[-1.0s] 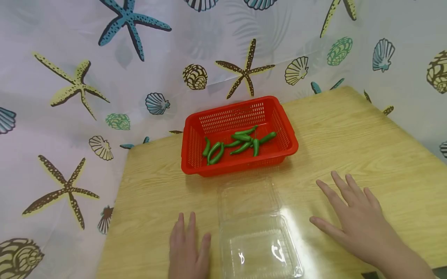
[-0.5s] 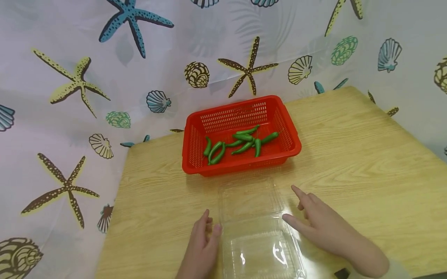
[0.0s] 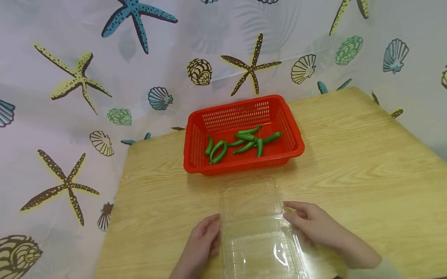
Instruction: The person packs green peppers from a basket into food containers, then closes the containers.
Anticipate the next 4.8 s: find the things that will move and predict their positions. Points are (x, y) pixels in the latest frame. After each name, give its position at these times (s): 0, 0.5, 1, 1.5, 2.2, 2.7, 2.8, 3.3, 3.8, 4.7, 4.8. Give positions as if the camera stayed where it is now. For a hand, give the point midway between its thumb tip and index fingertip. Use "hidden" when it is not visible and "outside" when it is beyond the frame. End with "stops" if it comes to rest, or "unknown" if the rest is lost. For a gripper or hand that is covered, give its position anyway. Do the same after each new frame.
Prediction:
clear plastic clamshell container: (256, 227) (255, 227) (248, 226) (231, 209) (221, 197) stops
left hand: (222, 214) (224, 218) (220, 225) (207, 208) (198, 192) stops
right hand: (281, 205) (280, 209) (275, 214) (258, 199) (245, 186) (245, 185) (245, 185) (251, 165) (244, 127) (250, 135) (250, 137)

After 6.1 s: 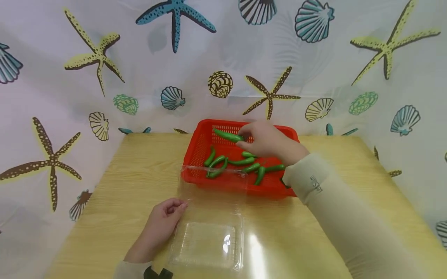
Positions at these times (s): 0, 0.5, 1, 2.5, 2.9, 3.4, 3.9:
green pepper: (229, 136) (201, 173) (199, 213) (205, 231) stops
right hand: (237, 144) (215, 179) (213, 214) (226, 228) (227, 230) (227, 230) (220, 216)

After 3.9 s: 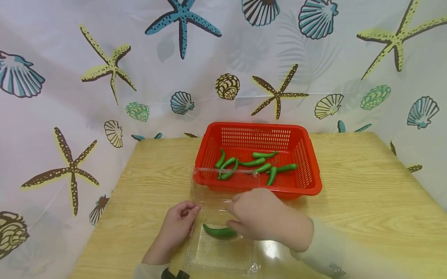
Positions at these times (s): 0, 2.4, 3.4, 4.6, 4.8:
green pepper: (263, 155) (263, 154) (223, 166) (216, 242) (216, 241)
right hand: (233, 216) (268, 155) (236, 173) (232, 240) (231, 240)

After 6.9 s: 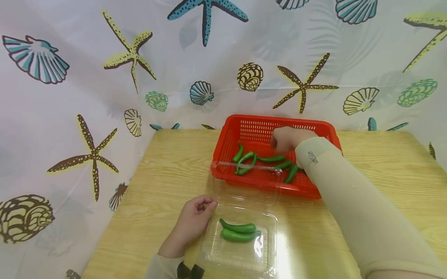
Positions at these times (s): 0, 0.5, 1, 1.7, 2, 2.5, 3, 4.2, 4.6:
green pepper: (272, 159) (271, 160) (273, 158) (262, 127) (244, 159) (235, 239) (238, 248) stops
right hand: (273, 150) (280, 158) (282, 157) (276, 133) (264, 161) (257, 234) (258, 244) (256, 224) (273, 146)

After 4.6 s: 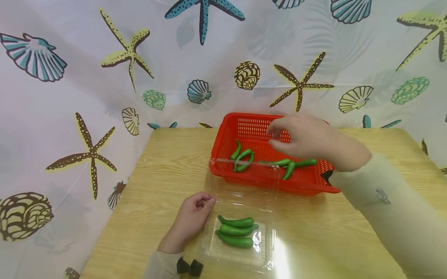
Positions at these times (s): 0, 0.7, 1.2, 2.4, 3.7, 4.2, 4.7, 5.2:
green pepper: (306, 163) (306, 163) hidden (281, 130) (233, 244) (228, 254) (229, 250) (231, 249)
right hand: (269, 143) (294, 153) unknown

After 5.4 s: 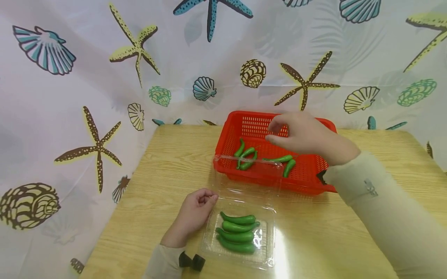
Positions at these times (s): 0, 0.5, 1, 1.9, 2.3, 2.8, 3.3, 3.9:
green pepper: (281, 160) (281, 160) (280, 157) (272, 130) (239, 211) (233, 242) (234, 248) (234, 248)
right hand: (268, 140) (281, 151) (285, 159) (280, 141) (254, 212) (252, 241) stops

